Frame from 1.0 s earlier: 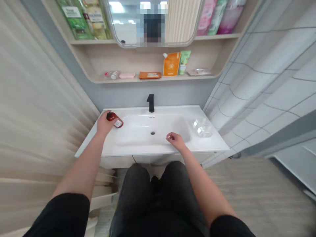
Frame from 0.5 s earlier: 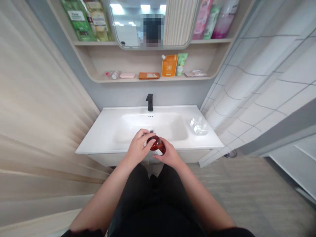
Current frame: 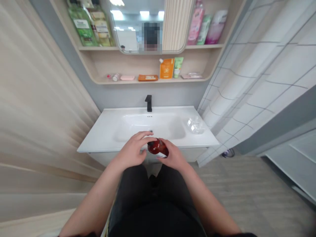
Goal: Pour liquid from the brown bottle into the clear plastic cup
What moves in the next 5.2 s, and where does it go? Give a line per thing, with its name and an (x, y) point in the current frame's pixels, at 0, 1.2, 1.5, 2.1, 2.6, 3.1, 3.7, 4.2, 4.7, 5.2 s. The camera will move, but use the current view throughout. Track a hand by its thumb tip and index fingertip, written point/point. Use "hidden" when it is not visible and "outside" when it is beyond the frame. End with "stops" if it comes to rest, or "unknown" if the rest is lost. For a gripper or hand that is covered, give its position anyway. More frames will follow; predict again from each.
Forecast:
brown bottle with white label: (158, 148) (211, 133) stops
clear plastic container: (197, 128) (197, 128) (197, 128) (197, 128) (173, 141) (151, 139) stops
small black bottle cap: (150, 144) (217, 127) stops
left hand: (148, 148)/(157, 141) (130, 139)/(129, 134) (131, 139)/(129, 135) (130, 139)/(130, 141) (143, 143)/(143, 134) (152, 147)/(150, 135) (150, 139)/(149, 129) (155, 137)/(151, 130) (152, 139)/(149, 128) (148, 139)/(148, 131)
right hand: (158, 157)/(158, 138) (206, 135)/(215, 129) (216, 131)/(232, 126) (200, 126)/(200, 124) (178, 136)/(173, 135) (155, 138)/(149, 136) (151, 145)/(151, 135) stops

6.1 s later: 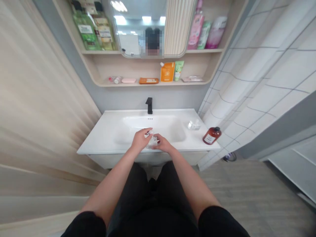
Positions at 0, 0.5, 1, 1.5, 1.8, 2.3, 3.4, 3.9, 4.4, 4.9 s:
brown bottle with white label: (211, 136) (211, 136) (211, 136) (211, 136) (211, 136) (211, 136) (212, 135) (187, 131) (157, 134) (155, 135)
clear plastic container: (153, 142) (153, 141) (153, 141) (153, 141) (152, 142) (146, 140) (92, 140) stops
small black bottle cap: (218, 130) (218, 130) (218, 130) (218, 130) (218, 130) (218, 130) (217, 130) (187, 126) (151, 133) (149, 135)
small clear plastic lid: (148, 134) (144, 130) (118, 132) (96, 134) (101, 133) stops
left hand: (151, 134)/(152, 129) (147, 131)/(145, 127) unknown
right hand: (152, 149)/(152, 138) (152, 148)/(153, 138) (152, 148)/(153, 138) (152, 148)/(153, 138) (152, 149)/(153, 137) (151, 148)/(154, 131) (203, 137)/(223, 135) (181, 134)/(189, 127) (159, 139)/(156, 129) (157, 140)/(154, 130)

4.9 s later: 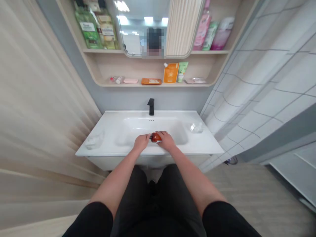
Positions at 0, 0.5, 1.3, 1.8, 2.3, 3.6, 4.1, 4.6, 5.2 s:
brown bottle with white label: (157, 138) (157, 138) (157, 138) (157, 138) (157, 137) (158, 136) (159, 134) (162, 134) (163, 135)
clear plastic container: (93, 142) (93, 142) (93, 142) (93, 142) (93, 142) (93, 142) (93, 142) (92, 141) (114, 129)
small black bottle cap: (151, 138) (150, 138) (151, 137) (150, 136) (150, 136) (117, 127) (113, 128) stops
left hand: (149, 135)/(149, 139) (151, 137)/(151, 135) (150, 135)/(150, 140) (151, 136)/(150, 140) (151, 137)/(151, 136) (118, 127)/(116, 126) (111, 129)/(109, 125) (101, 142)/(83, 140) (121, 132)/(111, 126)
right hand: (159, 143)/(155, 132) (159, 142)/(156, 132) (159, 142)/(156, 132) (159, 143)/(156, 132) (159, 143)/(156, 132) (159, 142)/(158, 132) (158, 141)/(159, 131) (159, 139)/(162, 131) (161, 139)/(162, 130)

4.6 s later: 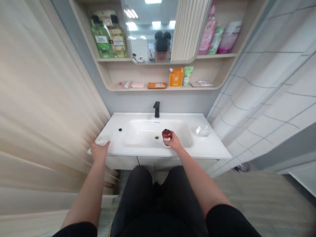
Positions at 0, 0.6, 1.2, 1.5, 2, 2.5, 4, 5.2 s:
clear plastic container: (102, 140) (122, 130) (153, 133) stops
left hand: (110, 141)/(95, 140) (128, 133)/(119, 127) (156, 137)/(151, 130) (155, 137)/(151, 130) (155, 139)/(154, 129) (155, 139)/(156, 129) stops

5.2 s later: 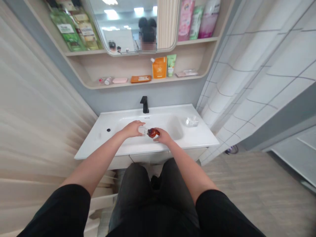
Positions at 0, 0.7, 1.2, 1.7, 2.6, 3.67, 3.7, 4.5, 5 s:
clear plastic container: (142, 130) (143, 130) (143, 129) (143, 129) (144, 128) (145, 127) (145, 127) (147, 126) (149, 124)
left hand: (144, 135)/(146, 124) (144, 135)/(146, 124) (143, 135)/(147, 124) (143, 134)/(147, 123) (144, 133)/(148, 123) (144, 133)/(149, 122) (144, 133)/(149, 122) (145, 131)/(151, 122) (146, 129)/(153, 122)

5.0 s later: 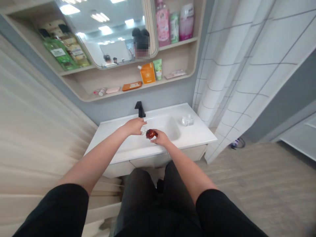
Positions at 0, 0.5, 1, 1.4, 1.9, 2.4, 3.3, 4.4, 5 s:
brown bottle with white label: (152, 135) (151, 135) (152, 134) (153, 133) (153, 133) (153, 133) hidden (155, 133) (192, 128)
clear plastic container: (144, 128) (144, 128) (146, 127) (149, 126) (150, 126) (152, 127) hidden (129, 137) (132, 138)
left hand: (141, 134)/(147, 125) (141, 133)/(147, 127) (142, 130)/(148, 125) (146, 127)/(151, 125) (148, 127)/(152, 125) (150, 127)/(153, 125) (151, 128)/(154, 126) (133, 140)/(126, 137) (135, 141)/(129, 137)

